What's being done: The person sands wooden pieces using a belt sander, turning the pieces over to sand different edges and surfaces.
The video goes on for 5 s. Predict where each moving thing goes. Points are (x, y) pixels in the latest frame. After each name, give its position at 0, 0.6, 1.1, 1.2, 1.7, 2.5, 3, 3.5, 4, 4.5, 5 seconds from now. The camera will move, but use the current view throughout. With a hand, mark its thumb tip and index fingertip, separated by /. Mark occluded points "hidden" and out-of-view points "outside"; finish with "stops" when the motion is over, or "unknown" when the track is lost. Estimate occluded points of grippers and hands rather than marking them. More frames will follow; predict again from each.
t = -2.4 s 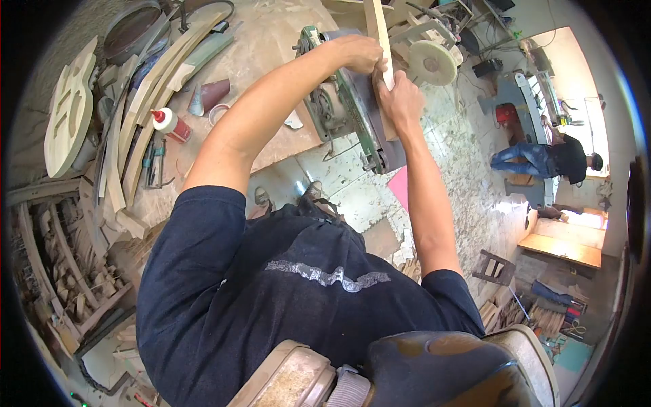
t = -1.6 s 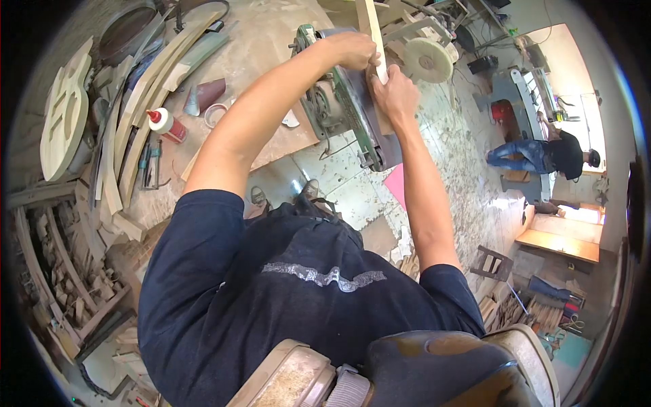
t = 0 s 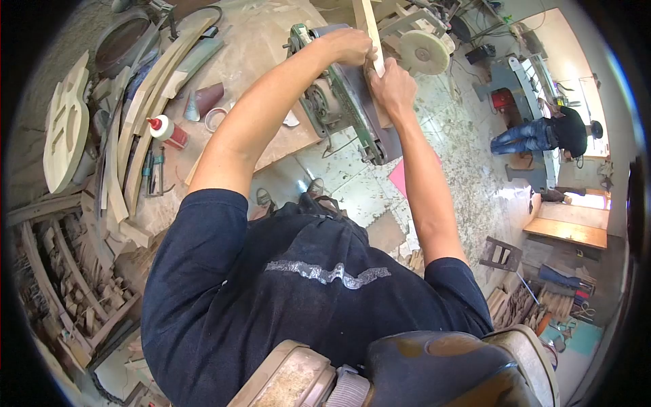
long pale wooden guitar neck blank: (374, 46) (375, 47) (374, 46) (375, 47) (379, 49) (377, 49) (401, 60) (351, 68) (390, 51) (420, 58) (392, 56)
left hand: (361, 52)/(373, 56) (361, 55)/(370, 58) (356, 53)/(369, 57) (357, 55)/(371, 58) (364, 58)/(372, 61) (367, 66)/(368, 68) (337, 20)/(351, 35) (316, 9)/(343, 37) (375, 18)/(386, 34) (405, 69)/(417, 60) (325, 67)/(331, 61)
right hand: (372, 73)/(387, 71) (372, 76)/(387, 74) (370, 74)/(385, 71) (371, 75)/(386, 72) (374, 79)/(390, 77) (376, 83)/(390, 81) (435, 105)/(418, 103) (400, 108)/(363, 113) (425, 95)/(396, 96) (436, 100)/(419, 81) (390, 84)/(408, 70)

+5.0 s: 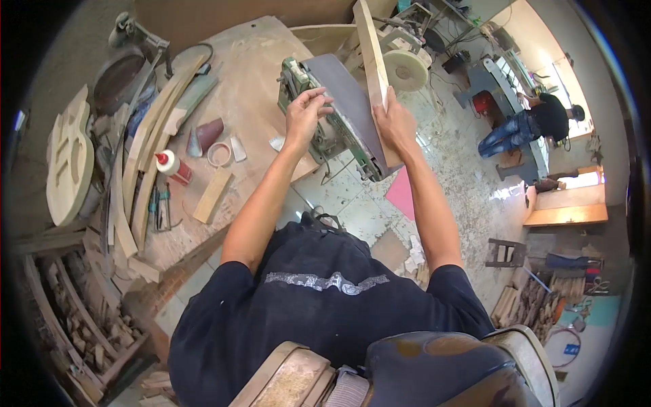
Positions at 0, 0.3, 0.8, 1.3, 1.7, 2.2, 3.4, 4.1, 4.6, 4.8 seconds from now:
long pale wooden guitar neck blank: (377, 79) (362, 76) (354, 72) (356, 72) (356, 72) (339, 75) (330, 85) (337, 90) (331, 87) (329, 87)
left hand: (320, 96)/(324, 90) (347, 129)/(316, 117) (383, 143)/(331, 124) (383, 141)/(336, 127) (386, 142)/(335, 128) (368, 143)/(327, 124) (319, 80)/(331, 73) (330, 85)/(342, 79) (325, 85)/(335, 77) (320, 84)/(330, 76)
right hand: (378, 105)/(393, 90) (364, 100)/(377, 84) (356, 92)/(370, 82) (359, 95)/(373, 87) (360, 95)/(375, 88) (351, 98)/(359, 80) (359, 111)/(371, 107) (370, 117)/(382, 115) (365, 116)/(376, 112) (361, 115)/(371, 111)

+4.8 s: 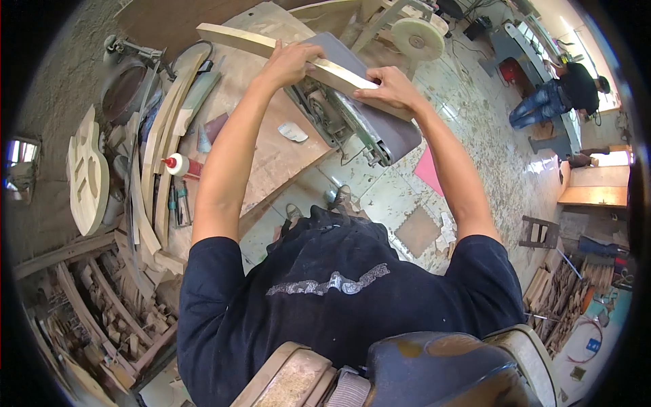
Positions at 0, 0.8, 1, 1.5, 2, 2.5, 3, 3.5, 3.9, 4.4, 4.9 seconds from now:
left hand: (311, 67)/(320, 56) (325, 67)/(334, 58) (321, 67)/(331, 57) (305, 67)/(316, 56) (307, 65)/(318, 55) (321, 66)/(332, 56) (318, 66)/(327, 57) (306, 64)/(317, 54) (300, 62)/(310, 52) (311, 63)/(322, 53) (315, 64)/(325, 54)
right hand: (358, 95)/(372, 89) (369, 99)/(383, 92) (366, 99)/(379, 91) (352, 95)/(370, 90) (353, 94)/(373, 89) (368, 97)/(380, 90) (363, 96)/(380, 90) (353, 95)/(368, 89) (344, 91)/(363, 86) (356, 92)/(371, 86) (359, 93)/(373, 86)

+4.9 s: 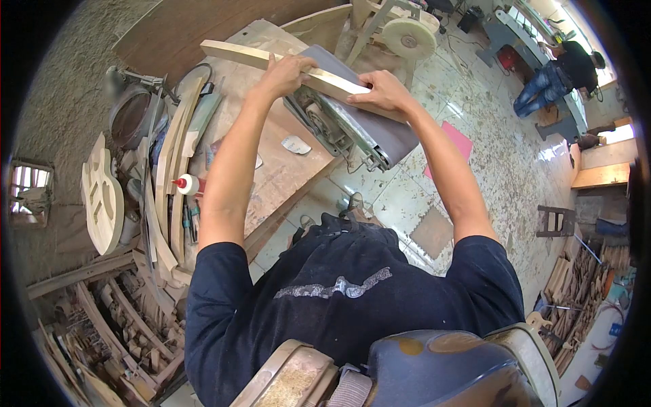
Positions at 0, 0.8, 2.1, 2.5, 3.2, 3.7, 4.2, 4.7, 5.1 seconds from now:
long pale wooden guitar neck blank: (311, 77) (302, 78) (293, 80) (259, 84) (256, 137) (275, 92) (313, 38) (324, 34) (328, 34)
left hand: (305, 78)/(314, 67) (297, 78)/(305, 67) (286, 81)/(295, 71) (193, 68)/(181, 73) (222, 110)/(243, 112) (233, 60)/(277, 55) (275, 11)/(316, 9) (284, 6)/(321, 6) (282, 5)/(328, 5)
right hand: (350, 101)/(364, 92) (342, 99)/(361, 91) (331, 103)/(349, 93) (305, 105)/(300, 116) (286, 148)/(274, 164) (298, 110)/(286, 118) (323, 21)/(304, 34) (336, 10)/(315, 21) (343, 33)/(322, 46)

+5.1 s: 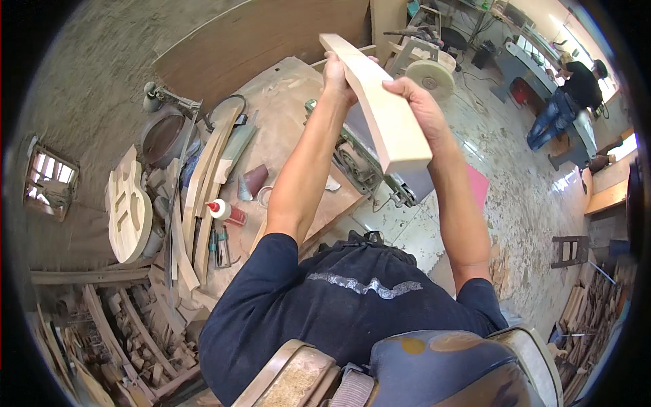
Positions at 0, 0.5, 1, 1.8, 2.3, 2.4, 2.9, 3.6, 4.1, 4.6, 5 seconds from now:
long pale wooden guitar neck blank: (368, 79) (380, 96) (370, 98) (362, 95) (365, 96) (366, 96) (367, 98) (374, 98) stops
left hand: (325, 49)/(364, 50) (315, 70)/(325, 71) (273, 186)/(280, 182) (278, 208)/(281, 205) (279, 210)/(283, 208) (280, 210)/(284, 209) (282, 211)/(285, 209) stops
right hand: (387, 82)/(367, 91) (383, 123)/(398, 117) (374, 119)/(390, 115) (370, 116)/(383, 108) (373, 116)/(386, 109) (374, 115)/(386, 108) (375, 117)/(388, 110) (379, 120)/(393, 112) stops

